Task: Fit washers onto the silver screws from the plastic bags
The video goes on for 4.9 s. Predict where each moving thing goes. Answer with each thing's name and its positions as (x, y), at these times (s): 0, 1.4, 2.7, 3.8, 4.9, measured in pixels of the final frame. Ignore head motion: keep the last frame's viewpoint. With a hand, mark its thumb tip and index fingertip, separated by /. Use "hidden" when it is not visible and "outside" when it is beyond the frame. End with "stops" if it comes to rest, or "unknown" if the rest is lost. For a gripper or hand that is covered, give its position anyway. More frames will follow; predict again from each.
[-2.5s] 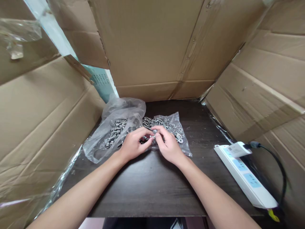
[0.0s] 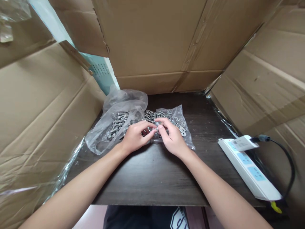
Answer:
right hand: (159, 127)/(154, 123) (155, 131)/(156, 117) (159, 127)/(156, 120) (162, 124)/(159, 120) (159, 129)/(155, 124)

